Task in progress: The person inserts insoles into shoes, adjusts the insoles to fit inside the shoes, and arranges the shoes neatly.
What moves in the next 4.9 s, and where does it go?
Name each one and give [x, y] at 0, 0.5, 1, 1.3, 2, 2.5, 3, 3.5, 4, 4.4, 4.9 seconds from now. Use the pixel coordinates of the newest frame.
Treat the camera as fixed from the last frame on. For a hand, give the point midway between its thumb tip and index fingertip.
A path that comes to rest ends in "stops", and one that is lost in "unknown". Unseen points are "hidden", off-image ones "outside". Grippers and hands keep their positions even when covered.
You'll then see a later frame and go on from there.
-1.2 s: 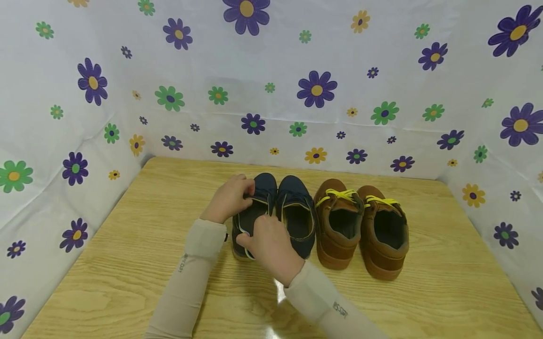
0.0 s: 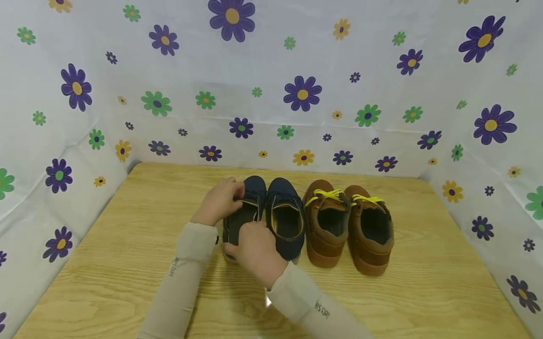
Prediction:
right hand: [230, 243] [229, 243] [227, 241] [226, 240] [227, 231] [227, 220] [236, 221] [240, 222] [237, 232] [236, 231] [235, 221]

